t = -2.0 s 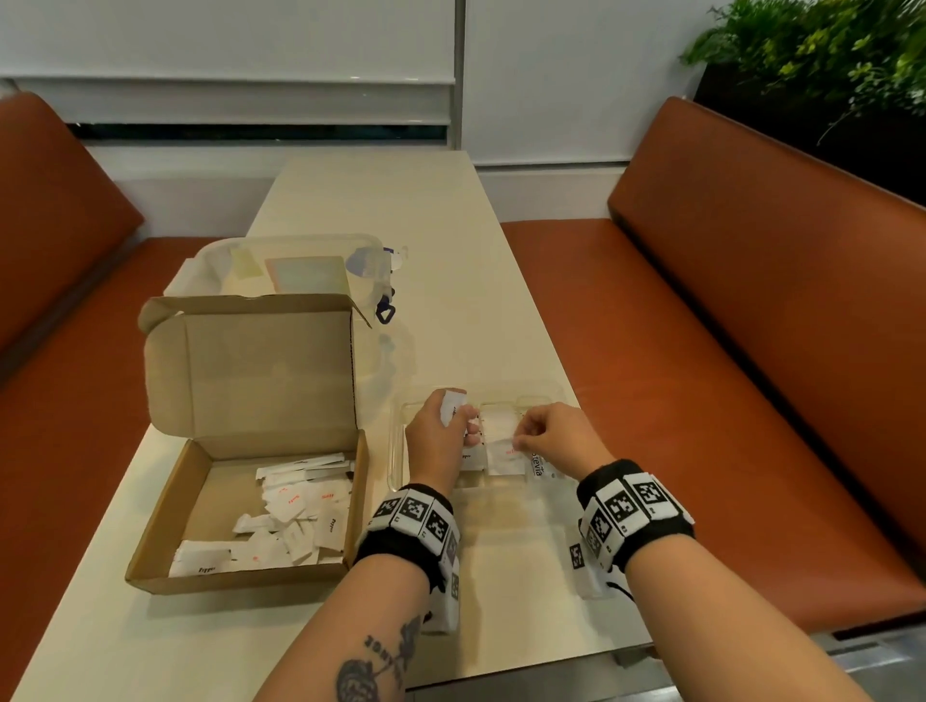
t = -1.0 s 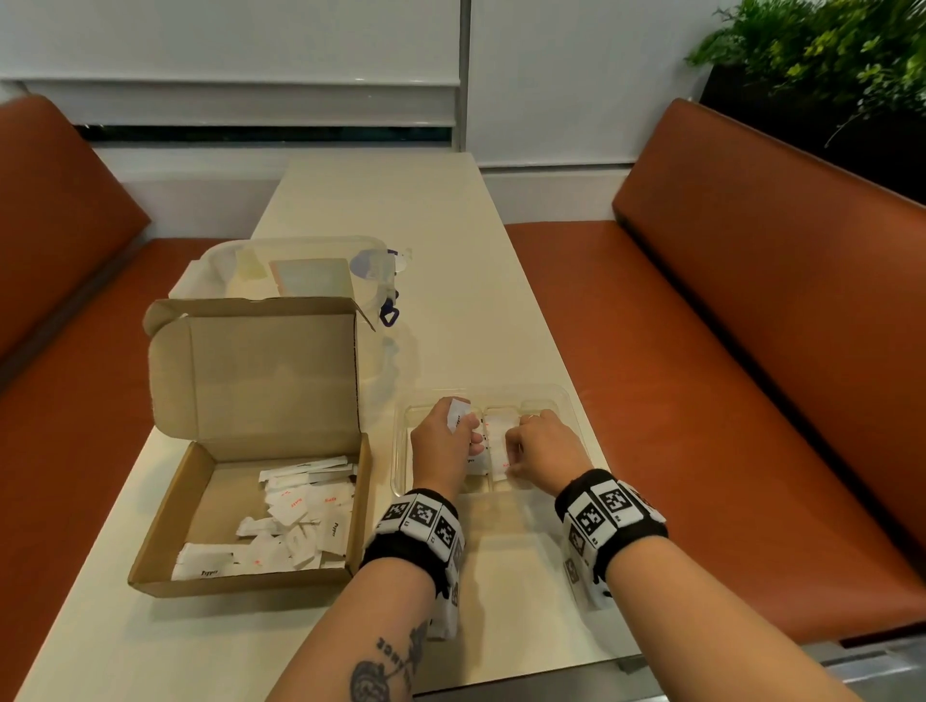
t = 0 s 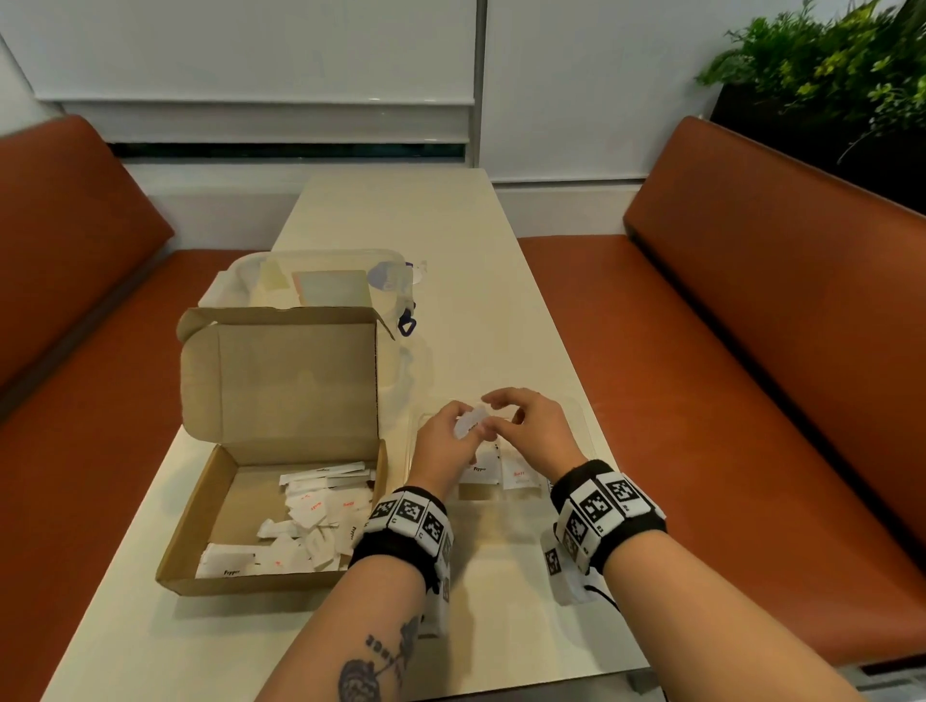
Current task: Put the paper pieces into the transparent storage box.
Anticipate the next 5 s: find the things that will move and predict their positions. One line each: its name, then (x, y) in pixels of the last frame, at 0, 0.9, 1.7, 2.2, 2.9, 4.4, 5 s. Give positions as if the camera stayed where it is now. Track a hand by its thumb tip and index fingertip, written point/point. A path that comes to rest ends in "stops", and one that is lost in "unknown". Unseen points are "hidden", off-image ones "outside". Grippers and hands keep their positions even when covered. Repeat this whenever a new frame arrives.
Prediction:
small bunch of white paper packets: (466, 424) (430, 412) (448, 419) (473, 433) (473, 452) hidden hidden
white paper packet with black print: (475, 417) (473, 464) (477, 469) (477, 469) hidden hidden hidden
left hand: (487, 421)/(480, 420) (427, 403)/(444, 405) (431, 401)/(453, 391) (460, 415)/(464, 414) (402, 460)/(407, 400) (298, 452)/(306, 440) (336, 519)/(341, 481)
right hand: (485, 418)/(481, 402) (474, 463)/(481, 458) (475, 418)/(480, 430) (474, 417)/(466, 416) (491, 456)/(484, 460) (328, 470)/(333, 478) (332, 526)/(327, 489)

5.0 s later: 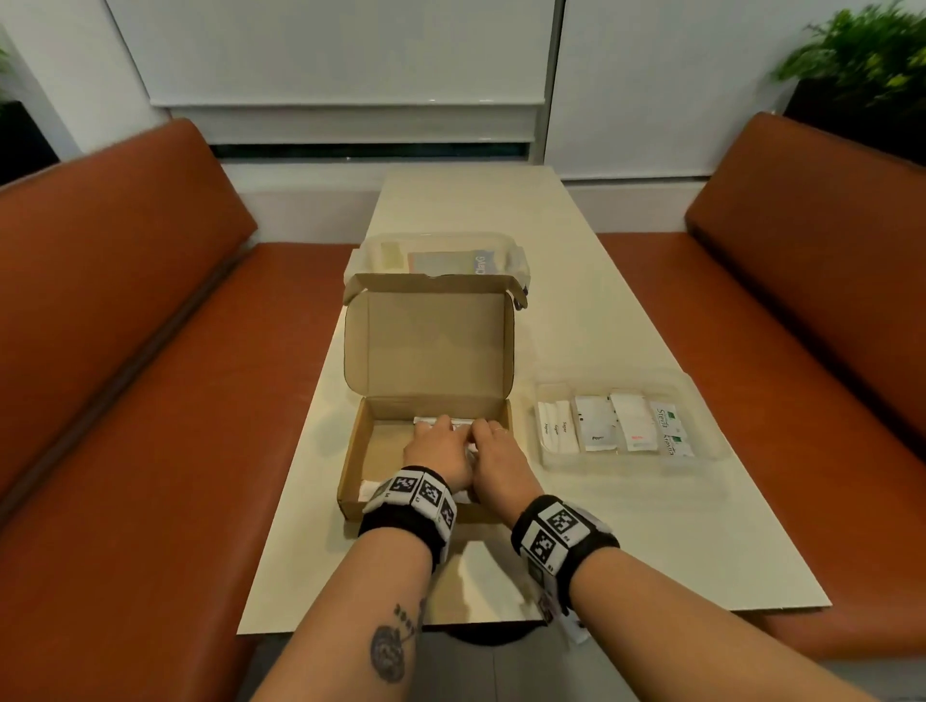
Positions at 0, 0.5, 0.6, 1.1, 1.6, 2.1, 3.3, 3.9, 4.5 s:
handful of white paper packets: hidden (454, 428) (439, 411) (439, 377) (439, 390) (484, 376) (591, 388) stops
white paper packet with red print: hidden hidden hidden hidden hidden (514, 365) (640, 425) (631, 434) (629, 433)
left hand: (472, 466)/(469, 436) (439, 428)/(445, 416) (430, 412)/(434, 404) (442, 372)/(444, 362) (451, 382)/(453, 381) (506, 367)/(501, 364) (598, 373)/(597, 374) (598, 374)/(601, 378) (598, 376)/(594, 381)
right hand: (472, 470)/(464, 439) (478, 443)/(468, 433) (480, 429)/(470, 423) (461, 383)/(461, 379) (463, 373)/(462, 377) (518, 358)/(526, 360) (640, 429)/(656, 427) (645, 440)/(652, 436) (636, 438)/(647, 430)

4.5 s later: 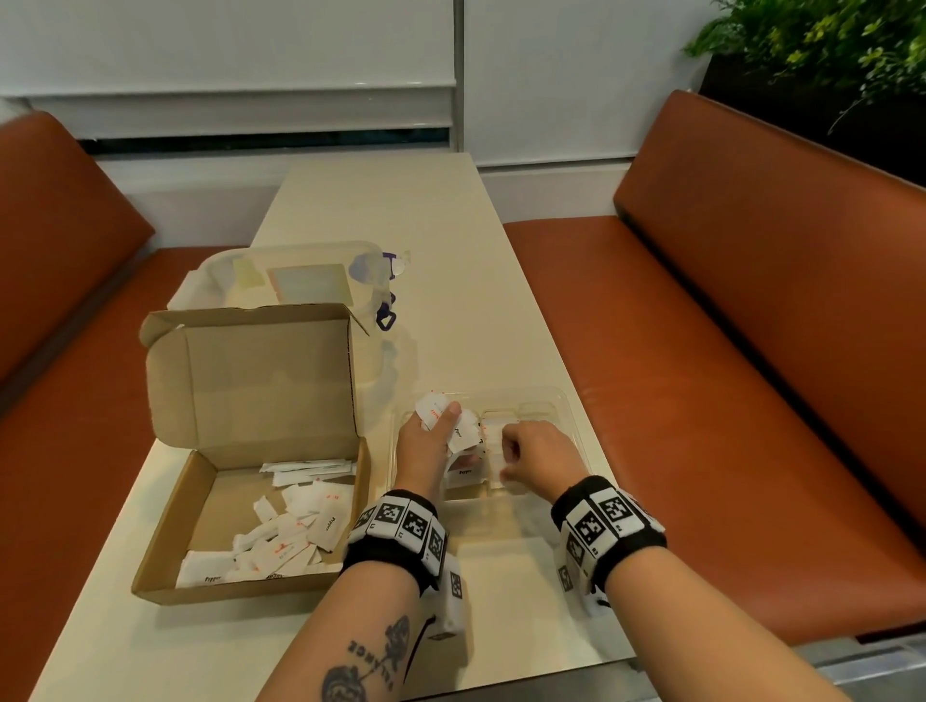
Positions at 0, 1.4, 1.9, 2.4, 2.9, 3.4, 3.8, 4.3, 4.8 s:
handful of white paper packets: (449, 421) (405, 410) (406, 410) (424, 421) (432, 418) (438, 420) (430, 415) (459, 431) (416, 407)
left hand: (458, 406)/(457, 410) (409, 389)/(409, 385) (409, 389)/(413, 389) (415, 390)/(433, 397) (437, 402)/(449, 404) (446, 407)/(452, 399) (427, 405)/(419, 391) (461, 405)/(471, 399) (423, 398)/(427, 384)
right hand: (506, 468)/(510, 462) (474, 460)/(468, 461) (471, 459)/(467, 461) (432, 419)/(435, 413) (441, 438)/(443, 428) (457, 443)/(465, 392) (489, 394)/(497, 381) (490, 374)/(481, 392) (478, 390)/(495, 376)

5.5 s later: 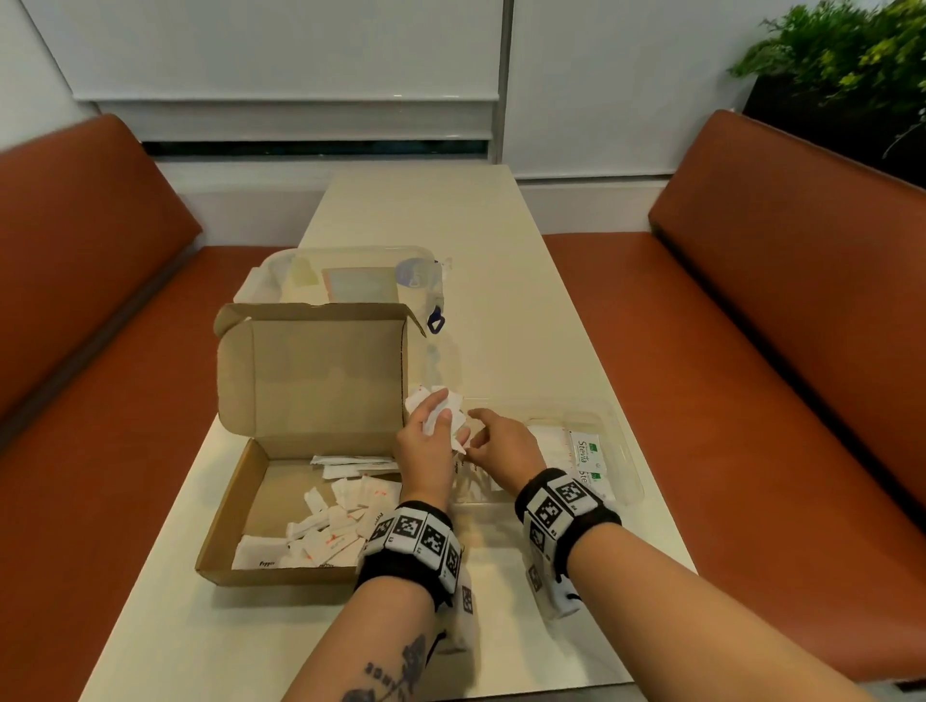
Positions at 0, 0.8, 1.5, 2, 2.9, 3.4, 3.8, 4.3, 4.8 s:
handful of white paper packets: (438, 412) (460, 417) (527, 416) (527, 429) (489, 425) (492, 424) (502, 426) (509, 432) (520, 434)
white paper packet with red print: hidden hidden (568, 408) (557, 416) (551, 471) (549, 472) (555, 480) hidden hidden
white paper packet with red print: hidden hidden hidden hidden hidden hidden hidden (527, 407) (548, 405)
left hand: (444, 411)/(454, 391) (464, 413)/(463, 380) (534, 414)/(524, 376) (552, 429)/(547, 417) (500, 421)/(501, 403) (502, 423)/(504, 404) (515, 428)/(492, 385) (526, 431)/(509, 395) (536, 429)/(521, 412)
right hand: (464, 448)/(466, 414) (500, 410)/(489, 403) (579, 396)/(578, 399) (559, 412)/(553, 396) (554, 464)/(546, 464) (564, 473)/(561, 476) (528, 417)/(532, 425) (518, 417)/(530, 414) (536, 410)/(548, 409)

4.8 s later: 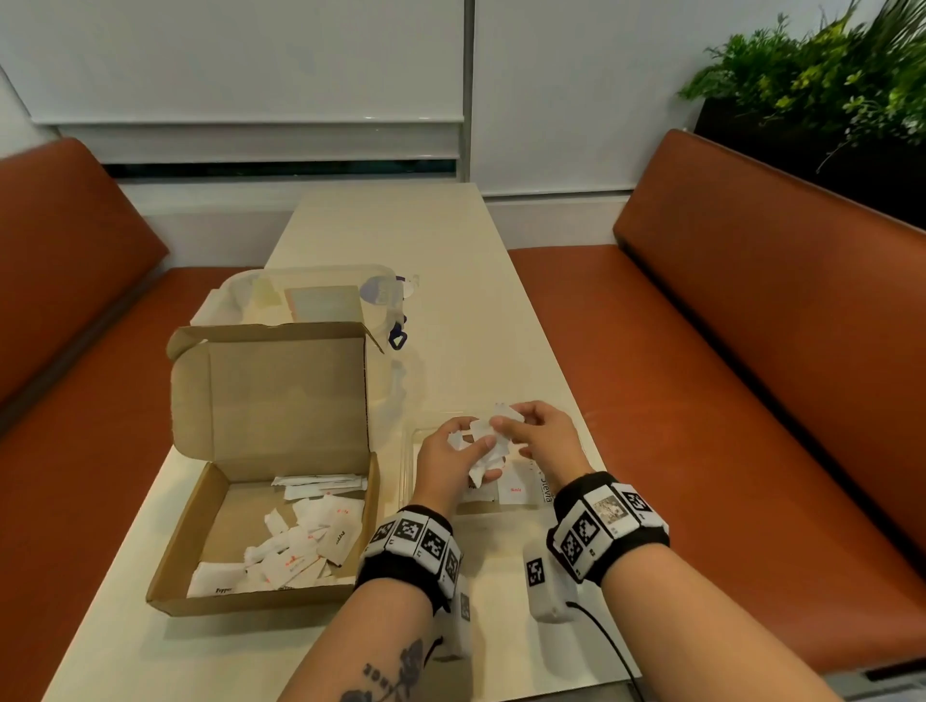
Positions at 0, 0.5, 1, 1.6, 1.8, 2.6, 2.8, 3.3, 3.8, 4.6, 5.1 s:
handful of white paper packets: (479, 446) (479, 441) (467, 433) (469, 437) (470, 438) (464, 440) (461, 437) (460, 438) (463, 439) (481, 452) (477, 447)
white paper packet with red print: (503, 415) (511, 440) (513, 487) (509, 485) (510, 485) (515, 493) hidden hidden hidden hidden hidden
white paper packet with red print: hidden hidden hidden hidden hidden (502, 437) (516, 472) (513, 491) (508, 486) hidden hidden
left hand: (494, 440)/(480, 424) (488, 428)/(477, 420) (463, 425)/(450, 416) (467, 427)/(458, 418) (471, 430)/(462, 420) (470, 428)/(458, 423) (464, 427)/(454, 423) (464, 428)/(454, 422) (468, 430)/(458, 423) (494, 443)/(484, 429) (504, 456)/(490, 433)
right hand: (493, 421)/(505, 420) (511, 433)/(522, 429) (522, 478)/(525, 479) (529, 483)/(528, 485) (530, 485)/(526, 484) (512, 441)/(516, 428) (530, 472)/(532, 466) (525, 497)/(532, 493) (521, 486)/(512, 487) (506, 430)/(503, 434) (486, 437)/(498, 434)

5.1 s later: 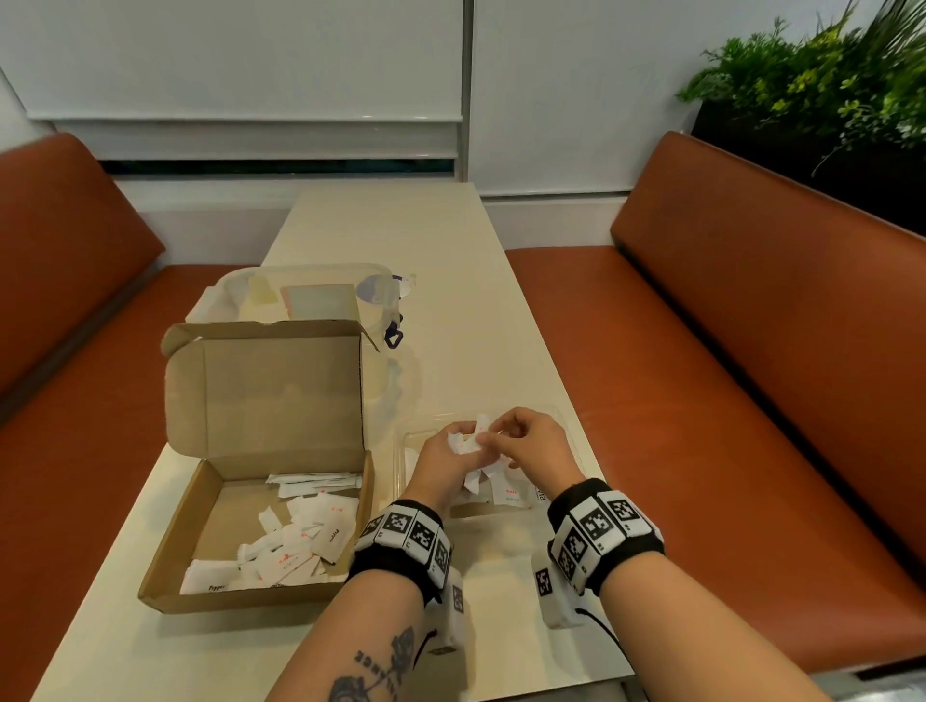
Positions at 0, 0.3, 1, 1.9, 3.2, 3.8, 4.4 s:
handful of white paper packets: (472, 446) (475, 449) (457, 437) (446, 444) (444, 420) (463, 420) (451, 423)
white paper packet with red print: hidden hidden (499, 441) (502, 484) (510, 491) stops
white paper packet with red print: hidden hidden hidden hidden (490, 422) (507, 426) (502, 452)
left hand: (499, 455)/(485, 432) (502, 453)/(488, 434) (477, 424)/(475, 419) (459, 429)/(458, 423) (469, 415)/(467, 415) (489, 429)/(485, 426) (471, 411)/(473, 420)
right hand: (481, 436)/(493, 433) (489, 433)/(503, 439) (500, 447)/(507, 441) (516, 495)/(520, 488) (497, 420)/(509, 420) (505, 434)/(515, 421) (506, 450)/(509, 450)

